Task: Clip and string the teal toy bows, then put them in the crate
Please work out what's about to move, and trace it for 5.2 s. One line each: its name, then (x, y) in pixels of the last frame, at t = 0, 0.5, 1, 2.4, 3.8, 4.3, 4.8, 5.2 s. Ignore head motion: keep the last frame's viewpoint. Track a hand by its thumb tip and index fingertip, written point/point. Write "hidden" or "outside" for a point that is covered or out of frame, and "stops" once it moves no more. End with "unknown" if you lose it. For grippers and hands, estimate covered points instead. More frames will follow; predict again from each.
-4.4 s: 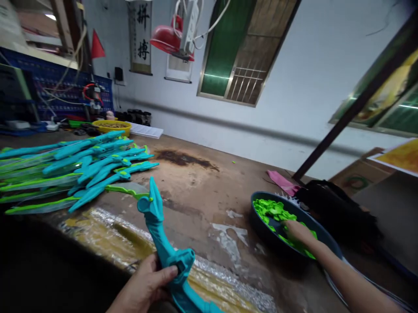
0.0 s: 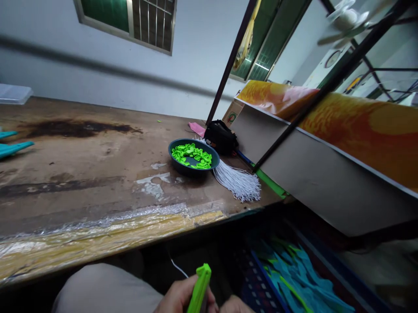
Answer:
teal toy bow with green limbs: hidden hidden (189, 246) (185, 236) outside outside outside hidden
white bowstring: hidden (230, 277) (242, 279) (197, 226) hidden hidden hidden hidden

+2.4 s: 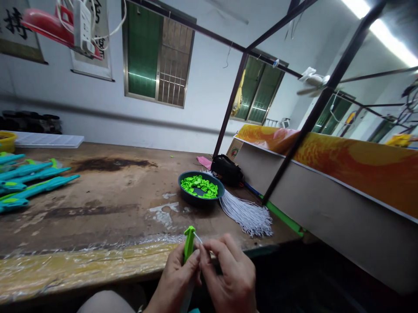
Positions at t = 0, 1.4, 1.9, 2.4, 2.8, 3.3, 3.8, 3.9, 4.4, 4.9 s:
teal toy bow with green limbs: (189, 252) outside outside outside outside outside outside outside outside outside
white bowstring: (198, 238) hidden hidden hidden outside outside hidden hidden outside outside
left hand: (202, 250)/(204, 252) (198, 296)/(200, 264) outside (50, 311)/outside outside outside unknown
right hand: (205, 247)/(202, 251) (216, 250)/(216, 261) unknown

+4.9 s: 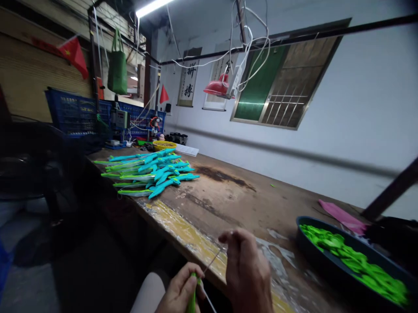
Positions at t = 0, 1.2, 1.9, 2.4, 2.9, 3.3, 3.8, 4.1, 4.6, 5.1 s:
teal toy bow with green limbs: (193, 297) outside outside outside outside outside outside outside outside outside
white bowstring: (210, 263) (201, 294) outside outside outside (199, 294) (201, 296) (201, 298) (199, 298) (198, 299)
left hand: (199, 274)/(203, 279) (199, 283)/(202, 305) (207, 298)/outside (206, 295)/(204, 311) (200, 290)/(202, 303) (201, 287)/(203, 307) (200, 293)/(200, 300) (202, 300)/(203, 306) (200, 297)/(201, 307) (199, 296)/(199, 310)
right hand: (225, 239)/(222, 239) (203, 290)/(203, 306) (201, 298)/(186, 294) (206, 280)/(204, 292) (205, 301)/(200, 310) (201, 297)/(199, 305) (199, 298)/(198, 308) (203, 298)/(201, 308) (206, 303)/(201, 309) (207, 305)/outside

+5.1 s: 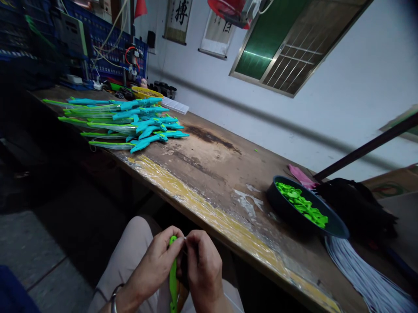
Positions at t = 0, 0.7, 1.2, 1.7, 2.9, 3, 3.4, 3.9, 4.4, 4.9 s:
teal toy bow with green limbs: (173, 283) (174, 283) (174, 287) (177, 291) (176, 292) (177, 292) (175, 293) (174, 293) (174, 297) (174, 298)
white bowstring: (185, 238) (185, 239) (184, 239) (243, 306) (245, 309) (246, 310) outside (189, 253) (190, 260) (191, 267)
left hand: (186, 236)/(185, 245) (185, 234)/(185, 241) (186, 240)/(185, 246) (187, 240)/(186, 244) (187, 238)/(184, 243) (188, 239)/(185, 247) (190, 240)/(187, 256) (190, 240)/(187, 256) (191, 244)/(185, 261) (191, 246)/(186, 262)
right hand: (193, 242)/(188, 249) (186, 239)/(184, 248) (184, 236)/(186, 246) (189, 243)/(182, 250) (191, 249)/(180, 248) (191, 247)/(182, 250) (189, 242)/(190, 255) (190, 255)/(190, 254) (190, 255)/(186, 258) (195, 253)/(188, 256)

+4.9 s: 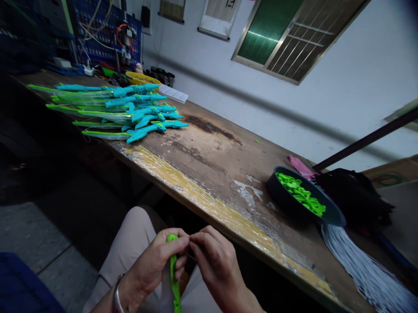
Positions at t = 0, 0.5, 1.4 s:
white bowstring: (191, 256) (193, 256) (265, 311)

